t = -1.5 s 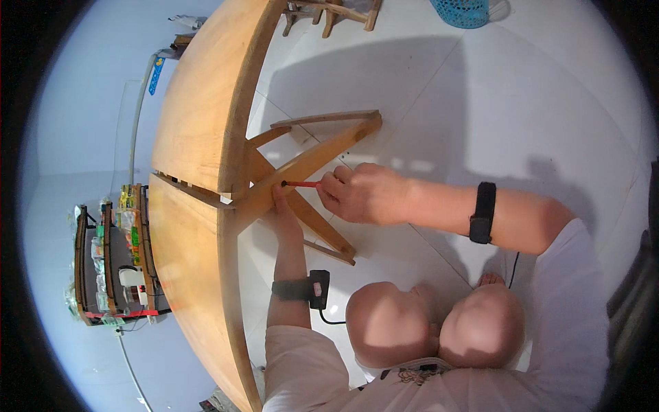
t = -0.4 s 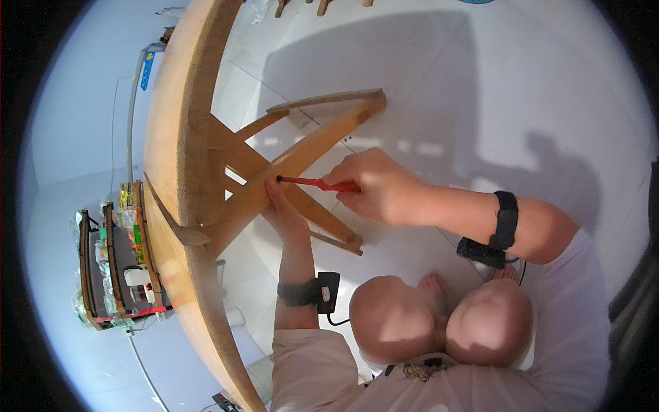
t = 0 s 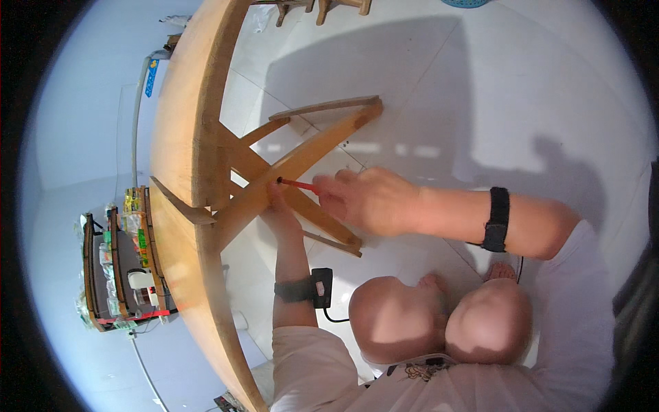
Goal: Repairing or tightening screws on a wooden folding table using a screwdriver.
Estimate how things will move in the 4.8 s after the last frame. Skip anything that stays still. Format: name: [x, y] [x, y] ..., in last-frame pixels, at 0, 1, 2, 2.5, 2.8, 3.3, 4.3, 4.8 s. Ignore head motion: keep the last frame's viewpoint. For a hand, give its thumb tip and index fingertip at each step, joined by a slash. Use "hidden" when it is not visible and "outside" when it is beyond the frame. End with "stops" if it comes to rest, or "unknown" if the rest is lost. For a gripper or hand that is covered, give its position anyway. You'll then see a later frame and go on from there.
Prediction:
red screwdriver: [313, 187] [314, 183] [320, 184] [321, 183] [318, 179] [326, 179] [322, 183] [324, 185]
right hand: [343, 206]/[329, 197] [348, 197]/[339, 194] [344, 196]/[325, 185] [353, 195]/[332, 183] [341, 189]/[321, 173] [350, 192]/[338, 179] [347, 203]/[333, 191] [339, 196]/[321, 182]

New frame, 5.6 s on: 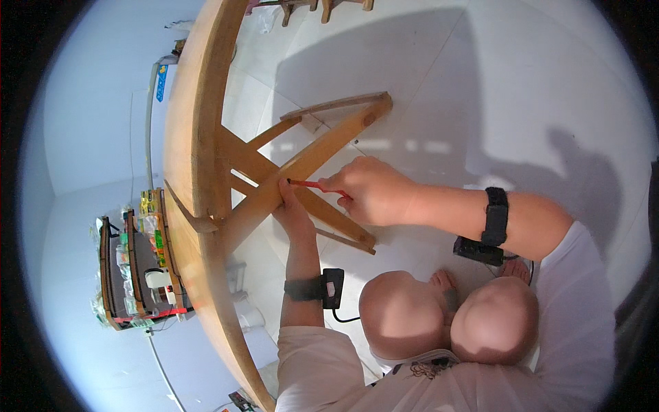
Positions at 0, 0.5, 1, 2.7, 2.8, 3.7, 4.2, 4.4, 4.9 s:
red screwdriver: [322, 186] [371, 177] [389, 170] hidden hidden outside outside outside [358, 34]
wooden folding table: [196, 209] [196, 209] [196, 209] [189, 188] [188, 187] [178, 181] [187, 183] [190, 178] [207, 203]
left hand: [281, 181]/[280, 176] [255, 206]/[247, 200] [239, 210]/[235, 203] [225, 359]/[231, 345] [225, 359]/[231, 345] [227, 358]/[237, 344] [226, 358]/[236, 350] [223, 362]/[233, 353] [221, 362]/[231, 356]
right hand: [349, 200]/[327, 181] [391, 194]/[370, 175] [407, 191]/[392, 168] outside outside outside outside outside [342, 62]/[344, 66]

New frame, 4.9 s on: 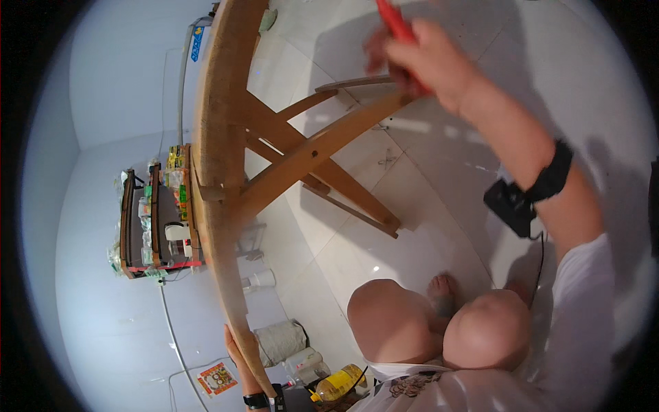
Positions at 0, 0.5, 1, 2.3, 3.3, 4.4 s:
red screwdriver: [393, 21] [391, 179] [374, 172] [347, 167] [350, 168] [352, 163]
left hand: [222, 326]/[233, 322] [255, 321]/[261, 313] [323, 170]/[308, 155] [320, 163]/[298, 149] [310, 157]/[293, 151] [312, 157]/[294, 148]
right hand: [371, 53]/[375, 56] [405, 200]/[398, 183] [395, 192]/[383, 170] [382, 187]/[369, 162] [375, 184]/[355, 159] [378, 181]/[369, 167]

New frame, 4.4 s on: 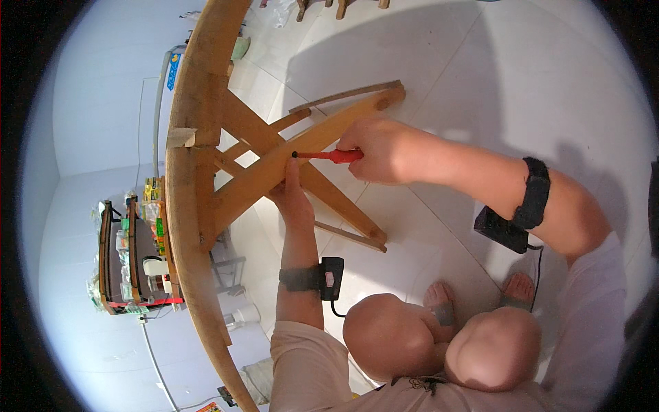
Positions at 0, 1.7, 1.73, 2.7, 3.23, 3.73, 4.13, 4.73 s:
red screwdriver: [335, 156] [345, 153] [355, 148] outside outside outside outside [348, 68]
wooden folding table: [189, 151] [189, 151] [189, 151] [142, 159] [142, 160] [159, 155] [173, 123] [197, 121]
left hand: [291, 163]/[272, 158] [290, 171]/[273, 163] [290, 179]/[274, 170] [216, 366]/[225, 349] [211, 356]/[221, 339] [197, 337]/[214, 324] [188, 331]/[209, 318] [197, 340]/[213, 319]
right hand: [364, 170]/[353, 160] [384, 168]/[368, 148] [394, 164]/[381, 142] outside outside outside outside [330, 124]/[331, 125]

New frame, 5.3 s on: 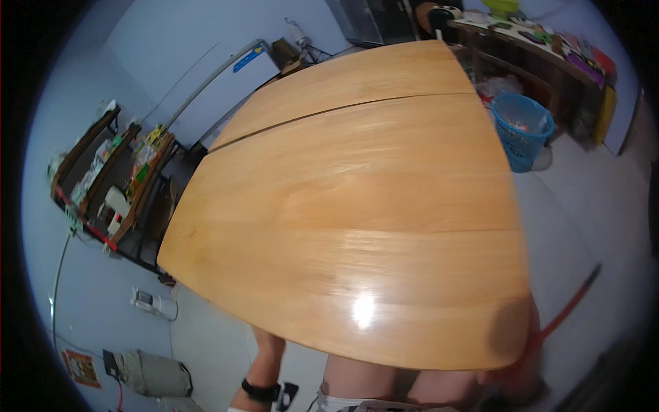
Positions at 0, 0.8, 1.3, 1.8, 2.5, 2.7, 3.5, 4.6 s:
red screwdriver: [544, 332] [600, 203] [529, 210] [533, 142] [612, 259] [601, 239] [609, 178] hidden
wooden folding table: [345, 149] [303, 149] [304, 152] [331, 138] [328, 158] [343, 154] [378, 156] [450, 176]
left hand: [262, 307]/[264, 292] [180, 279]/[183, 267] [198, 298]/[218, 282] [216, 276]/[238, 260] [498, 241]/[504, 270] [495, 240]/[497, 241] [388, 184]/[383, 171] [436, 192]/[428, 178]
right hand: [543, 319]/[506, 278] [586, 192]/[579, 174] [522, 203]/[520, 188] [508, 146]/[509, 136] [613, 253]/[601, 215] [608, 240]/[598, 208] [595, 166]/[587, 167] [605, 131]/[601, 137]

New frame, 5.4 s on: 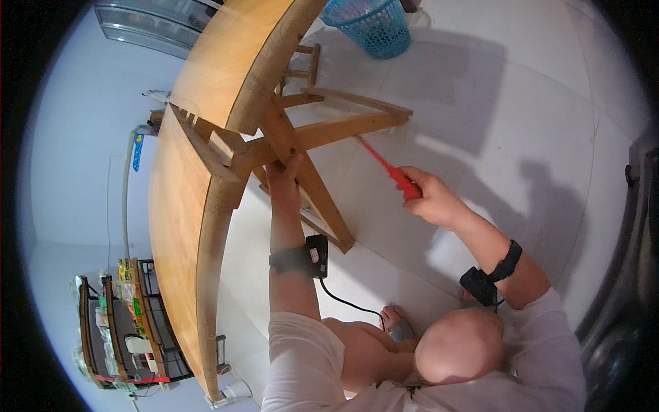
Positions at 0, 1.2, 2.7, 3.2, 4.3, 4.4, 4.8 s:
red screwdriver: [395, 174] [324, 170] [318, 165] [338, 172] hidden hidden hidden
left hand: [297, 157]/[283, 144] [299, 156]/[278, 142] [300, 155]/[279, 137] [305, 152]/[290, 136] [459, 331]/[471, 291] [461, 334]/[475, 293] [479, 363]/[505, 332]
right hand: [407, 202]/[396, 173] [351, 199]/[337, 170] [340, 194]/[328, 169] [339, 182]/[331, 167] [349, 169]/[324, 157] [350, 169]/[327, 157] [353, 167]/[333, 156]

